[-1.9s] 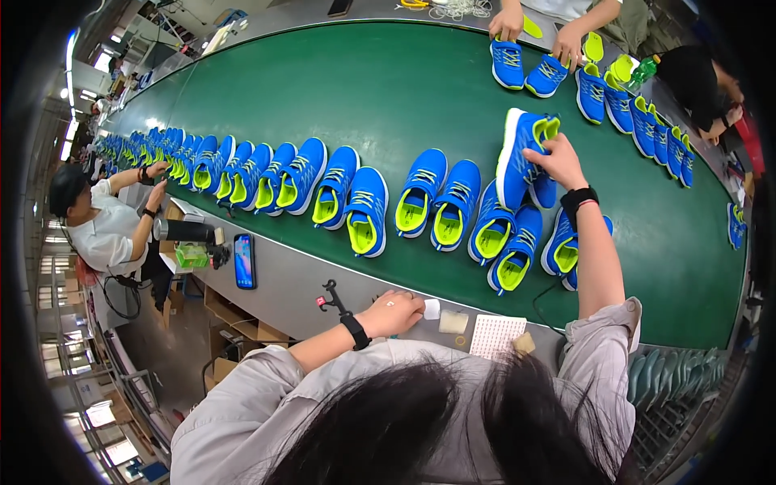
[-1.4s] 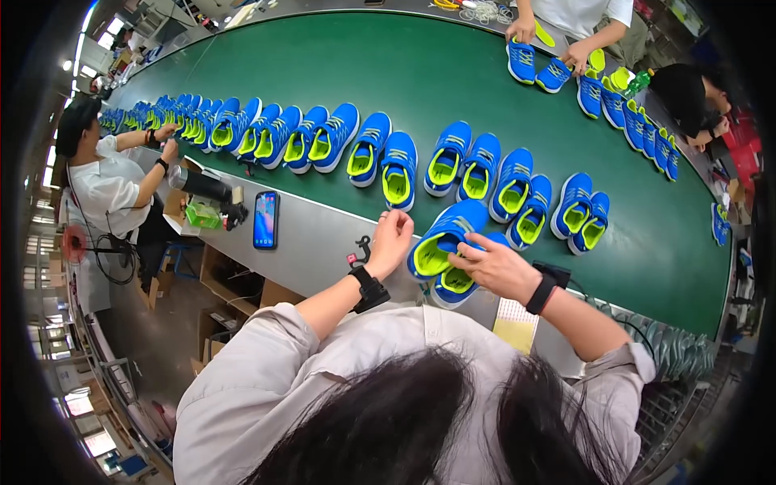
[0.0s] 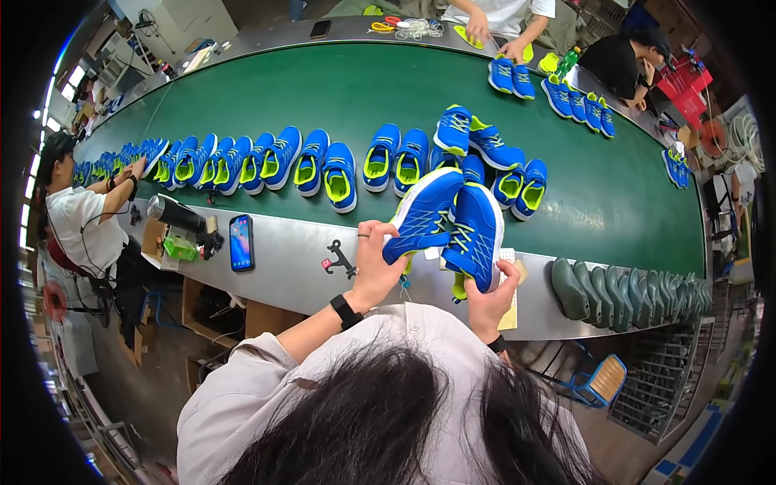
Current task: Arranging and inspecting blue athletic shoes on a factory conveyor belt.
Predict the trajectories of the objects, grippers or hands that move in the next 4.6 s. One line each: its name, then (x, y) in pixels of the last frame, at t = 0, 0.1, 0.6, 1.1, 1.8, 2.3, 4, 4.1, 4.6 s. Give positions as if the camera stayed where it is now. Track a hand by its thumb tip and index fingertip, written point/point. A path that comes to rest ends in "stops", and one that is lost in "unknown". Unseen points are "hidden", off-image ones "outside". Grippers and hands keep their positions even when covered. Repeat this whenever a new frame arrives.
blue sneaker with lime lining: (423, 215) (430, 215) (526, 213) (557, 197) stops
blue sneaker with lime lining: (477, 236) (484, 236) (557, 235) (575, 214) (578, 208) stops
blue sneaker with lime lining: (495, 145) (495, 145) (495, 145) (495, 145) (474, 141) (407, 223) (456, 239) (480, 253) (615, 219)
blue sneaker with lime lining: (453, 130) (453, 130) (453, 130) (453, 130) (446, 101) (423, 154) (500, 250) (511, 254) (623, 244)
left hand: (404, 253)/(394, 233) (412, 251)/(401, 230) (529, 229)/(515, 212) (496, 171)/(496, 150) (464, 124)/(466, 126) (429, 199)/(425, 199) (446, 263)/(428, 247) (475, 261)/(459, 262) (608, 234)/(595, 227)
right hand: (470, 278)/(500, 264) (479, 275)/(507, 264) (562, 257)/(561, 257) (575, 223)/(584, 222) (569, 228)/(571, 225) (502, 213)/(496, 208) (503, 273)/(515, 260) (516, 271)/(519, 267) (626, 260)/(619, 260)

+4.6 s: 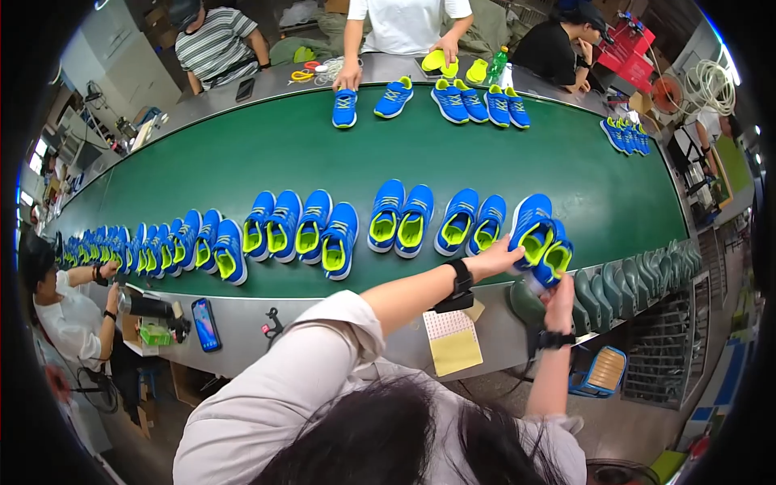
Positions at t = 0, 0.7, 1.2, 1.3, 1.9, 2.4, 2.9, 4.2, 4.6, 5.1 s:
blue sneaker with lime lining: (457, 222) (457, 222) (450, 222) (436, 224) (426, 228) stops
blue sneaker with lime lining: (486, 227) (486, 227) (477, 218) (460, 214) (451, 219) stops
blue sneaker with lime lining: (530, 230) (521, 222) (506, 213) (487, 204) (477, 202) stops
blue sneaker with lime lining: (553, 253) (546, 227) (528, 213) (509, 202) (500, 205) stops
blue sneaker with lime lining: (386, 216) (388, 213) (373, 220) (374, 219) (366, 225) stops
blue sneaker with lime lining: (413, 221) (418, 217) (404, 215) (403, 215) (393, 221) stops
blue sneaker with lime lining: (346, 107) (346, 107) (346, 107) (346, 107) (346, 107) (346, 107) (346, 107) (411, 190) (414, 190) (408, 292)
blue sneaker with lime lining: (394, 98) (394, 98) (394, 98) (394, 98) (394, 98) (394, 98) (394, 98) (441, 172) (439, 181) (417, 339)
green drink carton: (155, 335) (155, 335) (155, 335) (155, 335) (155, 335) (155, 335) (167, 329) (299, 262) (337, 379) outside
left hand: (525, 250)/(514, 243) (404, 257)/(407, 246) (412, 258)/(404, 248) (410, 257)/(404, 247) (371, 296)/(373, 273) (223, 323)/(210, 325) (179, 326)/(166, 323) (319, 281)/(325, 223) (335, 388)/(360, 407) outside
right hand: (563, 270)/(556, 271) (517, 238)/(525, 239) (508, 236)/(508, 226) (494, 228)/(491, 218) (448, 277)/(448, 266) (389, 330)/(383, 324) (369, 333)/(363, 325) (403, 181)/(427, 161) (418, 194)/(432, 184) (438, 312)/(434, 312)

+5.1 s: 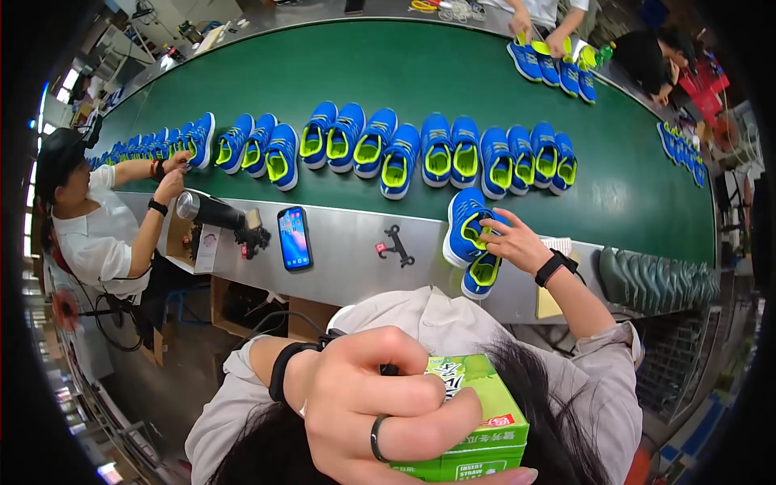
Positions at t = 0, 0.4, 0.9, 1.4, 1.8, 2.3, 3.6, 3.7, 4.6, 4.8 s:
blue sneaker with lime lining: (466, 227) (485, 245) (485, 245) (485, 245) (485, 245) (485, 245) (485, 245) (485, 245) (544, 225) (559, 212)
blue sneaker with lime lining: (483, 269) (492, 268) (512, 272) (521, 261) (514, 256) (516, 257) (527, 257) (526, 256) (593, 240) (596, 226)
green drink carton: (467, 418) (481, 427) (519, 425) (523, 418) (456, 314) (250, 264) (280, 264) stops
left hand: (455, 413)/(508, 462) (481, 436)/(516, 474) (528, 439)/(561, 477) (534, 430)/(566, 473) (469, 343)/(507, 322) (253, 262)/(235, 252) (426, 254)/(421, 239) (419, 257)/(414, 244) (529, 250)/(533, 217) (553, 232)/(548, 207)
right hand: (499, 249)/(495, 248) (487, 294)/(501, 275) (505, 297)/(505, 281) (512, 290)/(530, 266) (510, 283)/(520, 272) (513, 280)/(526, 274) (515, 279)/(522, 273) (513, 278)/(520, 272) (567, 268)/(583, 255) (580, 247)/(583, 241)

